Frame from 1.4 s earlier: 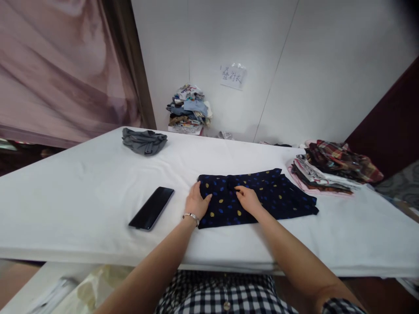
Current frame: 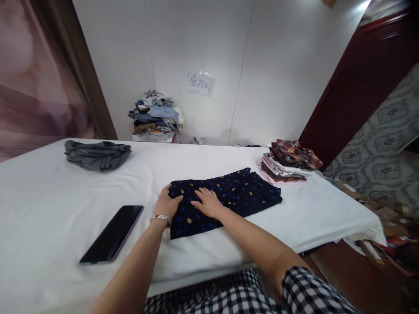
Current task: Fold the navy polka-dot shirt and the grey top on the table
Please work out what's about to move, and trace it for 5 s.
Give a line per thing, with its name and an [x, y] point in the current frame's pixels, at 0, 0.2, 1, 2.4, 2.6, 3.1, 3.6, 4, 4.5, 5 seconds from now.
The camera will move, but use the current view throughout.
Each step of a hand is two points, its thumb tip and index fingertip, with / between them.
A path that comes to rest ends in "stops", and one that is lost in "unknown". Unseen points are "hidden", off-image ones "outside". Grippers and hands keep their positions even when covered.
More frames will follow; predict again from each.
navy polka-dot shirt: [226, 199] [214, 203] [232, 197] [224, 188] [224, 155] [210, 210] [213, 210] [214, 209] [214, 209] [214, 205]
left hand: [179, 195]/[169, 185] [162, 201]/[148, 188] [213, 199]/[209, 189] [228, 162]/[226, 162] [213, 143]/[211, 135] [189, 229]/[191, 218] [195, 214]/[192, 209] [204, 218]/[204, 203] [208, 226]/[212, 224] [208, 221]/[214, 219]
right hand: [190, 202]/[193, 191] [178, 210]/[179, 194] [239, 192]/[239, 185] [243, 184]/[243, 185] [247, 162]/[246, 157] [241, 226]/[233, 226] [233, 213]/[232, 203] [230, 217]/[224, 203] [228, 225]/[223, 223] [230, 227]/[225, 213]

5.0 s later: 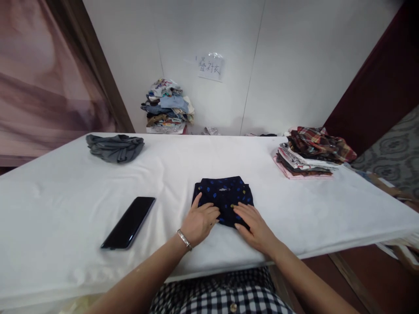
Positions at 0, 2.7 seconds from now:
navy polka-dot shirt: [223, 200] [324, 142]
right hand: [240, 225]/[234, 210] [281, 182]/[281, 180]

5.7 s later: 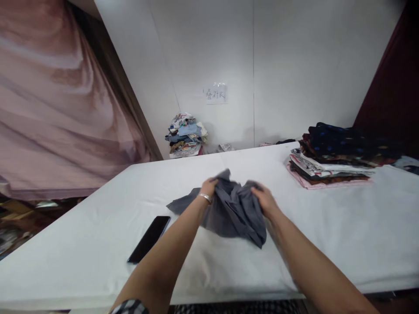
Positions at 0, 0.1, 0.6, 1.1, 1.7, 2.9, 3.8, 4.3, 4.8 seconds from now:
grey long-sleeved top: [230, 208] [238, 188] [236, 196] [228, 201] [192, 211] [207, 206] [194, 182] [182, 192] [230, 149]
left hand: [220, 177]/[220, 179] [205, 165]/[206, 164] [193, 206]/[194, 202] unknown
right hand: [254, 189]/[251, 184] [278, 178]/[277, 175] [286, 184]/[288, 182] [274, 184]/[273, 179] [213, 241]/[207, 247] [220, 165]/[221, 166] [246, 169]/[245, 166] [213, 200]/[210, 194] [265, 149]/[262, 143]

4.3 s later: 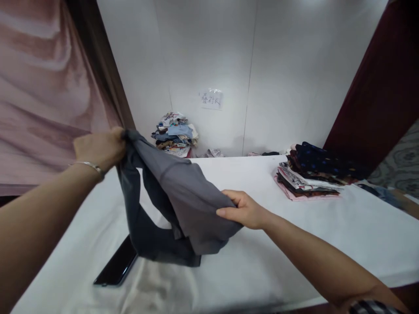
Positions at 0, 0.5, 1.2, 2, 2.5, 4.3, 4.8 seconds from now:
grey long-sleeved top: [180, 201] [230, 158] [226, 189] [228, 192] [225, 191] [216, 211] [214, 197]
left hand: [123, 135]/[120, 137] [216, 114]/[216, 105] [199, 199]/[198, 195] [189, 161]/[185, 160] [192, 208]/[198, 206] [168, 249]/[179, 244] [176, 207]/[176, 209]
right hand: [219, 213]/[214, 205] [265, 162]/[261, 155] [258, 214]/[255, 199] [271, 201]/[270, 196] [265, 214]/[265, 196] [371, 213]/[359, 213] [268, 147]/[268, 145]

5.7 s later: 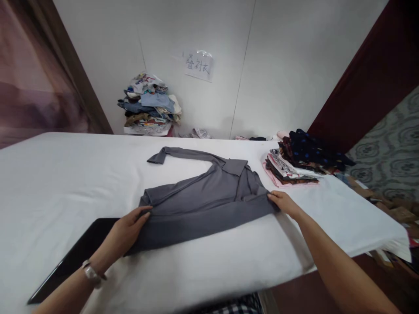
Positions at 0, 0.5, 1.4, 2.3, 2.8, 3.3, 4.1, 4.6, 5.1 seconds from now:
grey long-sleeved top: [203, 202] [205, 202] [217, 196] [203, 199] [208, 199] [210, 198] [212, 199] [207, 200] [203, 205]
left hand: [148, 210]/[151, 206] [152, 211]/[154, 208] [234, 164]/[231, 169] [126, 140]/[123, 138] [138, 211]/[134, 212] [139, 215]/[135, 207] [166, 231]/[166, 223] [156, 185]/[157, 186] [157, 186]/[155, 185]
right hand: [268, 193]/[270, 199] [266, 194]/[269, 200] [255, 201]/[251, 202] [260, 195]/[257, 194] [269, 194]/[267, 192] [270, 193]/[270, 192] [257, 203]/[255, 206] [257, 202]/[256, 205] [224, 168]/[222, 171]

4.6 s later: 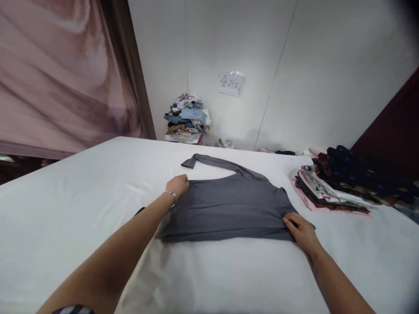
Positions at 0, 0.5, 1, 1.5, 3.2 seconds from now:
grey long-sleeved top: [230, 207] [226, 211] [219, 217] [225, 210] [228, 212]
left hand: [188, 185]/[188, 186] [187, 186]/[185, 185] [187, 186]/[185, 186] [187, 184]/[185, 185] [194, 218]/[194, 204]
right hand: [284, 220]/[283, 223] [249, 178]/[247, 180] [217, 165]/[219, 163] [259, 140]/[258, 140] [324, 195]/[318, 196]

